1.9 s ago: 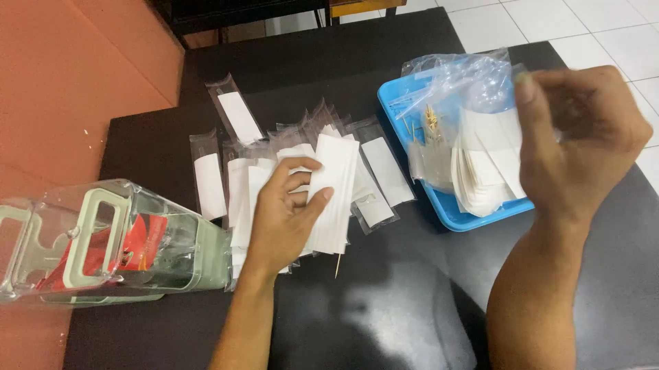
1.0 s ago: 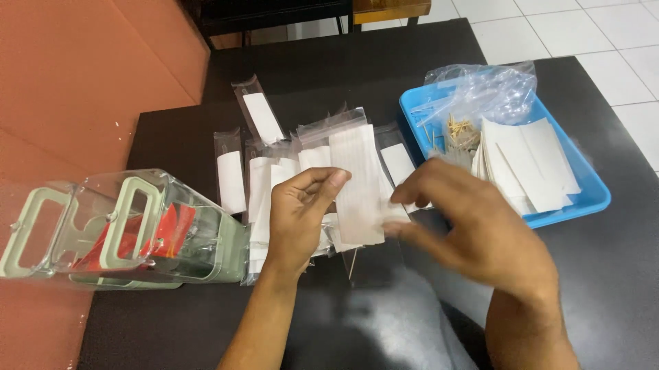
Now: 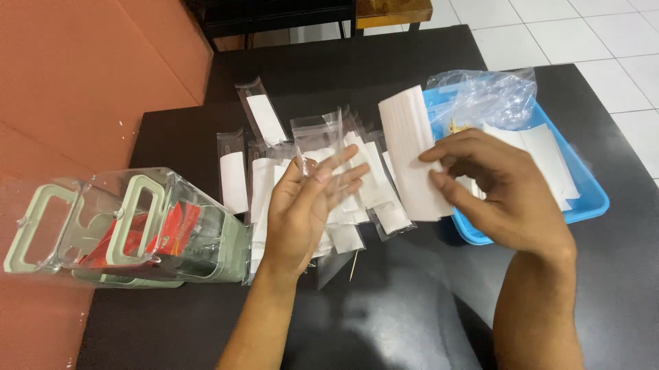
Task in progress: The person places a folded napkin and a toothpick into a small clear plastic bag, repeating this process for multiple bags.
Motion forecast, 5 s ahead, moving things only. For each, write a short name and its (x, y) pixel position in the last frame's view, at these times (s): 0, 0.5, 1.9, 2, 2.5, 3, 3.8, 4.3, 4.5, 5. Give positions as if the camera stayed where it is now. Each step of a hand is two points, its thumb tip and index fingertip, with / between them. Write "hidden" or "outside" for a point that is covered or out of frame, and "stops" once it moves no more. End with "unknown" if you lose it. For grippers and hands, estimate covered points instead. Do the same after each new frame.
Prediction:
folded white napkin: (415, 154) (475, 91) (404, 123) (409, 131) (397, 170) (363, 212) (367, 209) (347, 200) stops
small clear plastic bag: (327, 190) (350, 200) (358, 198) (357, 201) (368, 204) (372, 202) (381, 188) (359, 171) stops
left hand: (325, 171)/(333, 169) (362, 185)/(354, 186) (365, 188)/(344, 165) (367, 189)/(344, 165) (374, 195)/(351, 167) (376, 197)/(352, 169) (367, 191)/(359, 185) (342, 176)/(337, 173) stops
right hand: (434, 177)/(420, 161) (464, 149)/(487, 120) (390, 211)/(390, 158) (401, 197)/(415, 135) (417, 169)/(433, 126) (395, 207)/(383, 183) (440, 176)/(436, 157) (458, 135)/(462, 135) (443, 136)/(452, 147) (443, 139)/(452, 137)

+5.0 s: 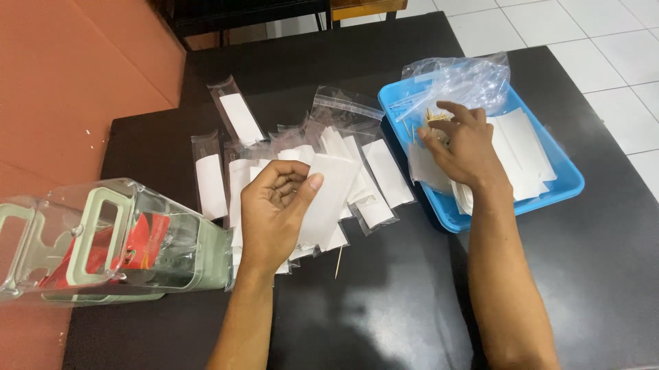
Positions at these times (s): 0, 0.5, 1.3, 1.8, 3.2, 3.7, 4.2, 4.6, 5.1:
folded white napkin: (324, 200) (325, 200) (339, 209) (342, 210) (258, 172) (260, 180) (252, 188) (258, 191) (277, 210)
small clear plastic bag: (334, 170) (335, 171) (355, 185) (357, 186) (264, 146) (269, 153) (262, 160) (269, 168) (294, 189)
wooden toothpick: hidden hidden (438, 128) (397, 143) hidden hidden hidden hidden hidden
clear plastic utensil: hidden hidden hidden hidden hidden hidden hidden (503, 51) (462, 129)
left hand: (314, 175)/(310, 172) (319, 176)/(312, 173) (343, 191)/(335, 188) (342, 189)/(348, 182) (279, 171)/(272, 167) (283, 172)/(278, 169) (283, 173)/(276, 171) (298, 174)/(290, 165) (323, 188)/(328, 173)
right hand: (418, 130)/(429, 128) (416, 129)/(434, 107) (440, 118)/(470, 100) (412, 126)/(423, 124) (414, 94)/(413, 104) (412, 114)/(405, 109) (415, 96)/(410, 89) (523, 42)/(540, 40) (488, 113)/(517, 100)

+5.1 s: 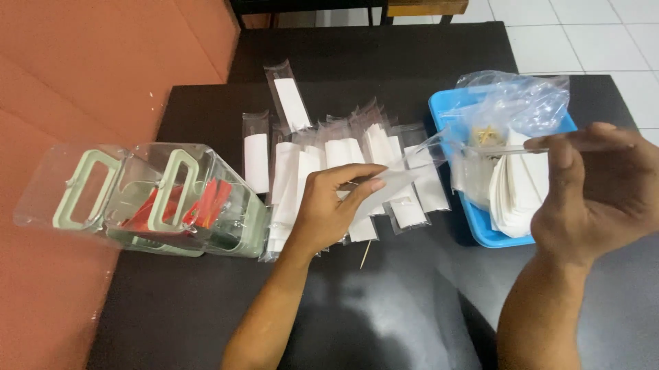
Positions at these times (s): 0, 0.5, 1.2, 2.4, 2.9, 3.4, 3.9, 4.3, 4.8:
folded white napkin: (375, 195) (400, 199) (426, 194) (297, 191) (305, 184) stops
small clear plastic bag: (393, 181) (417, 185) (444, 173) (297, 183) (305, 179) stops
clear plastic utensil: (530, 150) (479, 152) (448, 167) hidden hidden hidden hidden hidden hidden
folded white napkin: hidden hidden hidden (543, 172) (543, 172) (544, 178) (558, 138) (487, 160) (449, 180)
left hand: (381, 182)/(385, 169) (398, 188)/(400, 176) (440, 179)/(433, 169) (302, 156)/(297, 147) (336, 145)/(323, 133) (350, 142)/(339, 128) (388, 152)/(383, 145) (455, 195)/(454, 160) (441, 167)/(447, 158)
right hand: (561, 140)/(594, 132) (494, 139)/(554, 123) (460, 186)/(474, 146) (517, 183)/(545, 141) (530, 190)/(548, 167) (553, 192)/(550, 168) (549, 148)/(575, 126) (486, 177)/(494, 160) (454, 194)/(446, 193)

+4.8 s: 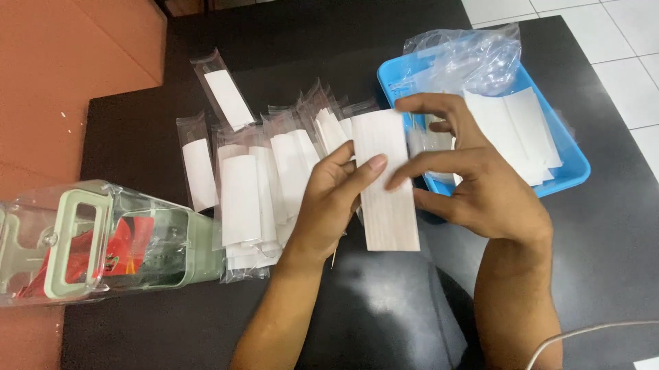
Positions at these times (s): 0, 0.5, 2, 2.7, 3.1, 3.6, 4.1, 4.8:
folded white napkin: (386, 181) (344, 162) (333, 159) (339, 165) (379, 180) (357, 157) (368, 163) (499, 75)
small clear plastic bag: hidden hidden (473, 138) (541, 74) (400, 132) (339, 167) (349, 155) (328, 169)
stack of white napkins: (510, 136) (510, 136) (495, 143) (503, 143) stops
left hand: (381, 160)/(390, 145) (348, 154)/(350, 140) (337, 151)/(335, 137) (342, 155)/(318, 118) (347, 139)/(383, 160) (339, 144)/(342, 140) (343, 150)/(363, 146) (355, 166)/(341, 153)
right hand: (401, 188)/(390, 191) (451, 163)/(453, 139) (483, 107)/(496, 113) (545, 60)/(551, 69) (418, 178)/(421, 174) (372, 295)/(357, 255) (389, 178)/(395, 171) (484, 114)/(500, 94)

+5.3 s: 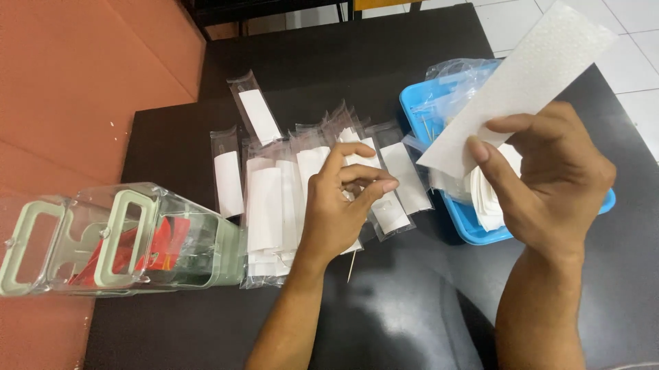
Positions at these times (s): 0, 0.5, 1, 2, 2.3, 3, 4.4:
folded white napkin: (518, 92) (496, 103) (469, 110) (416, 178) (417, 174) (410, 184) (368, 191)
small clear plastic bag: (376, 190) (389, 186) (390, 185) (395, 188) (395, 188) (403, 188) (386, 179)
left hand: (395, 181)/(374, 160) (400, 190)/(405, 171) (394, 185)/(397, 159) (393, 183)/(383, 174) (393, 188)/(384, 178) (385, 176)/(389, 172) (369, 183)/(363, 183)
right hand: (473, 143)/(496, 124) (458, 150)/(478, 132) (434, 177)/(447, 136) (432, 173)/(444, 142) (451, 155)/(448, 163) (442, 165)/(451, 123) (473, 161)/(475, 141)

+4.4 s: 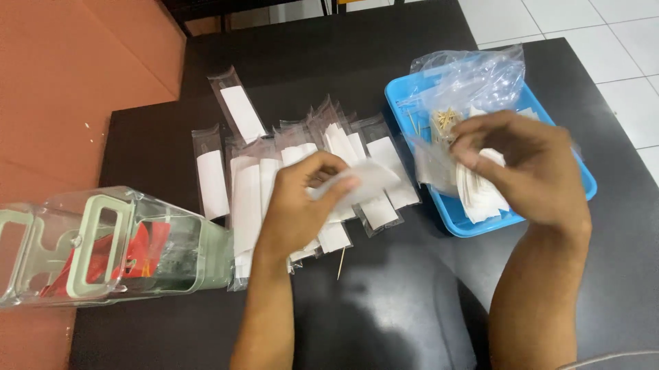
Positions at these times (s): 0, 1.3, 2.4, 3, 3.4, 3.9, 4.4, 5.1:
folded white napkin: (352, 187) (328, 172) (355, 189) (337, 174) (297, 160) (299, 163) (301, 165) (306, 167)
small clear plastic bag: (371, 175) (339, 143) (375, 175) (349, 146) (302, 130) (303, 131) (306, 133) (313, 137)
left hand: (354, 179)/(348, 179) (321, 153)/(314, 151) (352, 172)/(356, 169) (317, 156)/(324, 153) (281, 145)/(274, 147) (277, 144)/(271, 144) (281, 145)/(274, 144) (290, 148)/(285, 146)
right hand: (457, 154)/(459, 134) (434, 125)/(453, 122) (466, 153)/(464, 145) (492, 120)/(504, 93) (447, 55)/(447, 48) (423, 94)/(418, 100) (418, 97)/(415, 99) (417, 74)/(414, 66)

